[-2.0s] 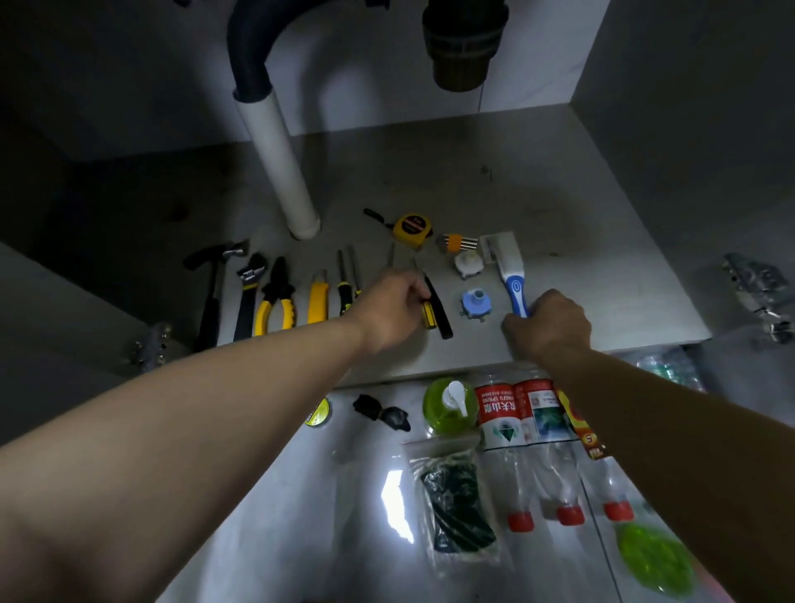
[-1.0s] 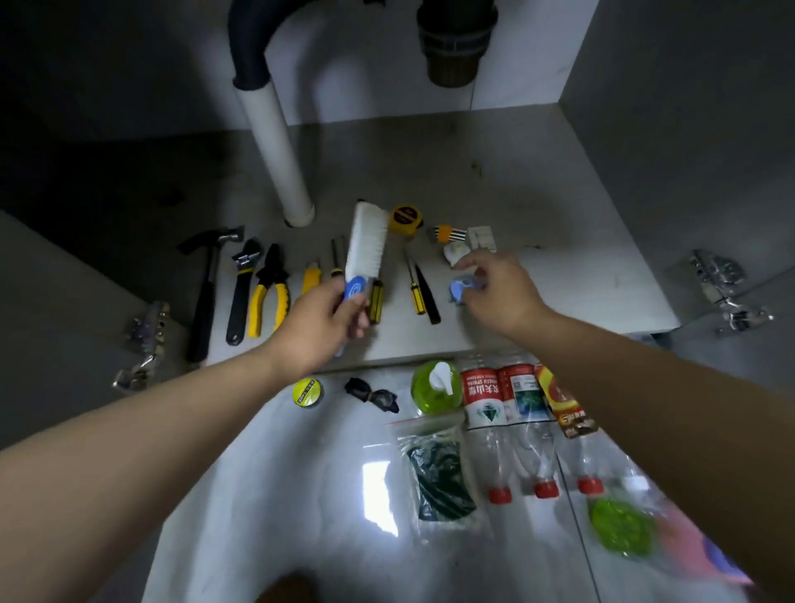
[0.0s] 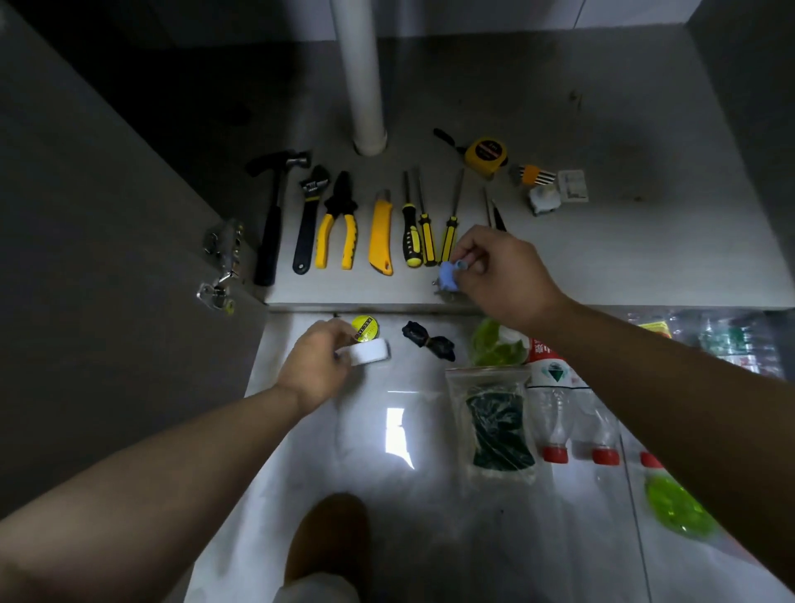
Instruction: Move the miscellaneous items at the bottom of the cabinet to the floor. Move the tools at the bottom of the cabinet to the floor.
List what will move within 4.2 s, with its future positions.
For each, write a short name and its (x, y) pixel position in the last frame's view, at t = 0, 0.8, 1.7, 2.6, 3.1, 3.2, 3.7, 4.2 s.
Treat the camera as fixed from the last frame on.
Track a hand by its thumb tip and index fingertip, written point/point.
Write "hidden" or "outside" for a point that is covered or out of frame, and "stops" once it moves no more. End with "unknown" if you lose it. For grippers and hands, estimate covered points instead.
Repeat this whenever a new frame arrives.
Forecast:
blue and white brush: (354, 354) (336, 359) stops
small blue round fitting: (450, 276) (409, 323) (410, 385) stops
small white round fitting: (543, 199) (537, 200) (608, 463) (601, 493) stops
hex key set in orange holder: (534, 177) (534, 177) (534, 177) (534, 177) (534, 177) (532, 175) (546, 198) (576, 189)
left hand: (342, 354)/(358, 336) (418, 337)/(413, 313) (401, 401)/(412, 391) (456, 265)/(468, 267) (479, 199)/(489, 163) (485, 188)/(490, 151) (503, 175)/(509, 139) (484, 190)/(491, 139)
right hand: (466, 270)/(456, 264) (537, 226)/(536, 175) (621, 472)/(613, 462) (611, 302)/(603, 308) (530, 222)/(531, 168) (534, 224)/(536, 177) (559, 211)/(563, 196) (589, 201)/(583, 203)

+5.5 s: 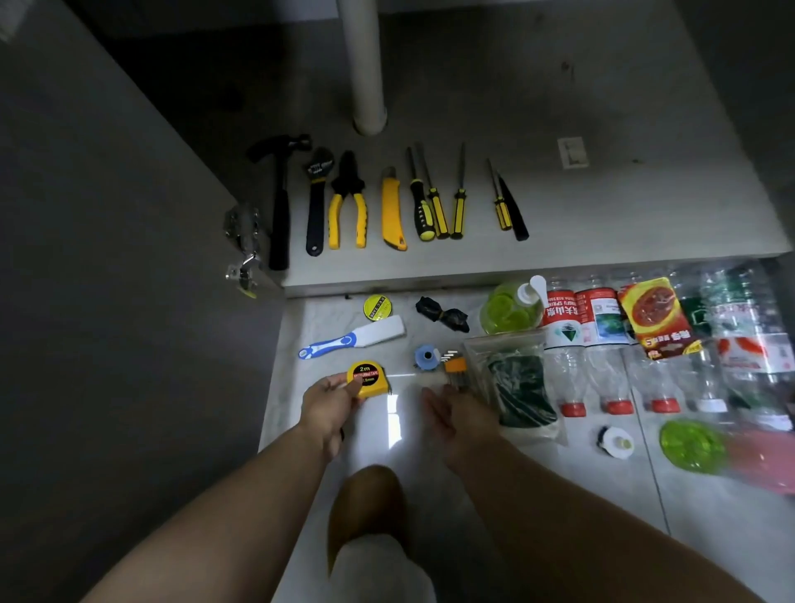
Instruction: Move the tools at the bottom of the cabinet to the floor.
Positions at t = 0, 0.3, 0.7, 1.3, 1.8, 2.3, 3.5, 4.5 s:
long yellow screwdriver: (460, 195) (460, 195) (460, 195) (468, 183) (481, 194) (416, 313) (385, 360) (373, 386)
black tweezers: (513, 209) (513, 209) (513, 209) (513, 209) (534, 200) (475, 280) (428, 389) (435, 402)
black-handled claw hammer: (280, 201) (280, 201) (280, 201) (280, 201) (280, 201) (280, 201) (280, 201) (285, 180)
left hand: (362, 381)/(358, 378) (357, 380)/(343, 362) (362, 317)/(377, 311) (479, 217)/(458, 203) (473, 218)/(455, 213) (420, 357)/(400, 364) (355, 377)/(360, 377) (305, 218)/(285, 207)
right hand: (437, 393)/(434, 389) (429, 398)/(424, 395) (440, 316)/(427, 308) (523, 228)/(535, 220) (533, 219)/(546, 225) (493, 316)/(499, 319) (442, 418)/(443, 406) (501, 214)/(524, 189)

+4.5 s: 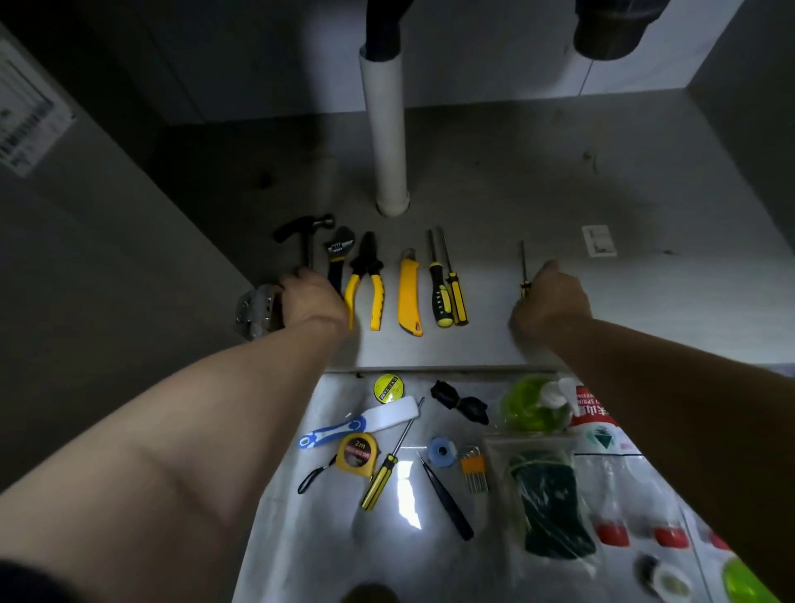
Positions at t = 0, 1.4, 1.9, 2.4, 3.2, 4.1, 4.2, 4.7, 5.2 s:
small yellow screwdriver: (524, 279) hidden outside stops
black-handled claw hammer: (306, 255) (615, 498) (729, 551) outside outside outside stops
adjustable wrench: (337, 264) (337, 264) (337, 264) (337, 264) (337, 264) (337, 257) (336, 262) (330, 264) (378, 487)
long yellow screwdriver: (452, 279) (452, 279) (452, 279) (452, 279) (452, 279) (452, 279) (452, 281) (482, 275) (438, 546)
left hand: (321, 296)/(302, 284) (584, 526)/(600, 510) (721, 584)/(705, 540) (648, 556)/(658, 553) (601, 524)/(613, 528) (352, 298)/(343, 262) (333, 297)/(318, 277) (324, 299)/(319, 298) (376, 516)/(371, 520)
right hand: (524, 302)/(549, 278) outside (700, 516)/(693, 545) outside outside (466, 305)/(471, 284) (465, 295)/(471, 276) (478, 298)/(490, 304) (444, 588)/(449, 558)

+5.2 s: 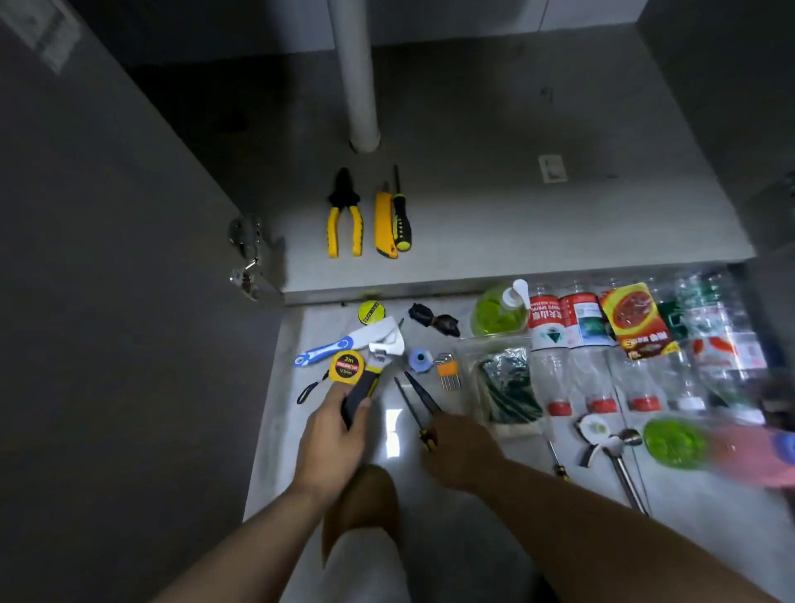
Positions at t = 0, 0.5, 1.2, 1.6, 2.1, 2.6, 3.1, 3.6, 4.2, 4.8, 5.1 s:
adjustable wrench: (368, 379) (350, 437) (344, 433) stops
yellow-handled pliers: (344, 209) (344, 209) (344, 209) (345, 204) (341, 221) (401, 393) (415, 415) (476, 456) (521, 481) (541, 479) (541, 479)
black and yellow grip screwdriver: (400, 213) (400, 213) (400, 213) (401, 214) (410, 215) (483, 440) (476, 459) (479, 463) (483, 469) stops
left hand: (367, 400)/(364, 403) (347, 457)/(348, 440) (362, 329)/(373, 319) (361, 239)/(338, 211) (355, 258)/(309, 222) (413, 437)/(388, 394) (422, 458)/(409, 427) (474, 503)/(466, 459) (422, 484)/(469, 458) (432, 412)/(452, 405) (410, 314)/(426, 302)
right hand: (425, 451)/(429, 433) (438, 439)/(447, 411) (435, 355)/(427, 346) (413, 246)/(406, 223) (409, 236)/(418, 203) (481, 459)/(492, 454) (489, 472)/(493, 465) (446, 447)/(458, 435) (525, 497)/(533, 470) (567, 439)/(567, 439) (544, 314)/(540, 329)

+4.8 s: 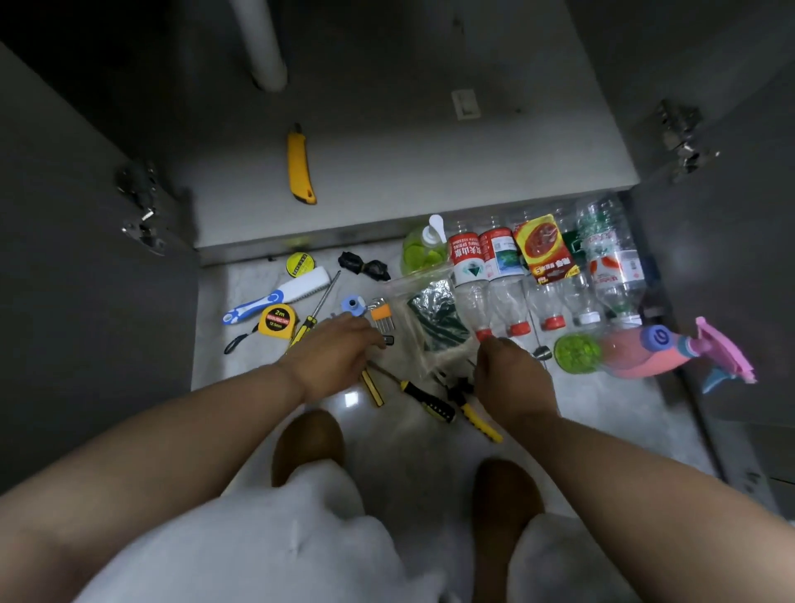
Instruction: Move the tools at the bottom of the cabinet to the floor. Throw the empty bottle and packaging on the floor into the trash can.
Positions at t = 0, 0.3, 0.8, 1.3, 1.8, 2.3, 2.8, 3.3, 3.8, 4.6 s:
yellow utility knife: (299, 165) (299, 165) (304, 160) (266, 358) (259, 367) (241, 391) hidden hidden hidden hidden
clear bottle with white and orange label: (612, 261) (612, 261) (612, 261) (612, 261) (612, 261) (612, 261) (612, 261) (608, 252) (608, 186) (488, 158)
left hand: (364, 351)/(383, 343) (332, 258)/(347, 245) (309, 187)/(292, 178) (261, 384)/(263, 366) (248, 391)/(248, 367) (329, 289)/(338, 271) (520, 222)/(518, 210) (528, 263)/(531, 263) (611, 228)/(573, 220) (522, 153)/(500, 162)
right hand: (485, 358)/(486, 358) (452, 243)/(450, 258) (399, 213)/(397, 226) (387, 284)/(381, 289) (373, 309)/(369, 312) (449, 262)/(437, 261) (672, 231)/(680, 249) (604, 273)/(646, 257) (602, 227)/(638, 186) (532, 250)/(543, 220)

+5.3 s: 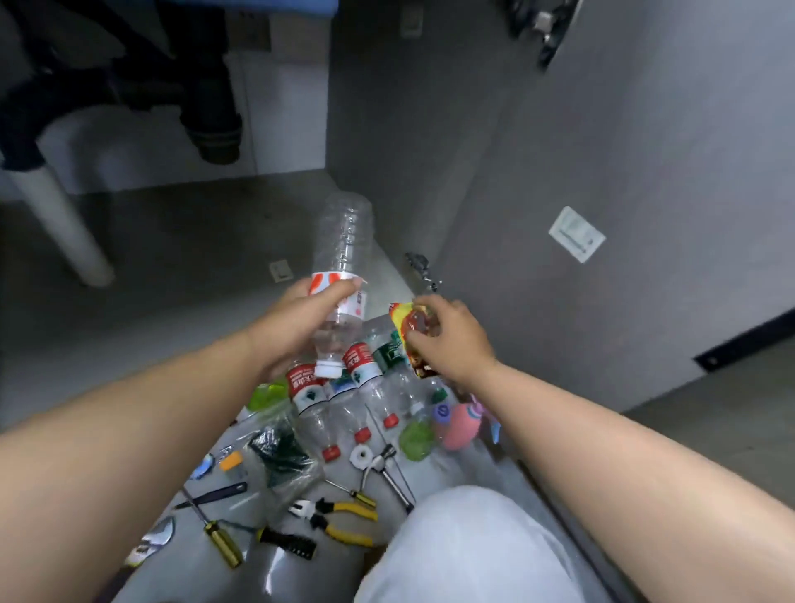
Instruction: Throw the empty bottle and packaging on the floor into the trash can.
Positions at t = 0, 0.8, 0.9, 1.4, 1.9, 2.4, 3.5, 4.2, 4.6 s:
clear bottle with white and orange label: (338, 286) outside outside outside outside outside outside hidden hidden
red and yellow food packet: (414, 333) outside outside outside outside outside outside hidden hidden
left hand: (359, 284)/(350, 289) outside outside outside outside outside (570, 428)/(556, 434) (283, 412)/(289, 419) (314, 414)/(307, 416)
right hand: (405, 332)/(410, 302) outside outside outside outside outside (658, 539)/(657, 513) (317, 448)/(334, 445) (333, 461)/(337, 467)

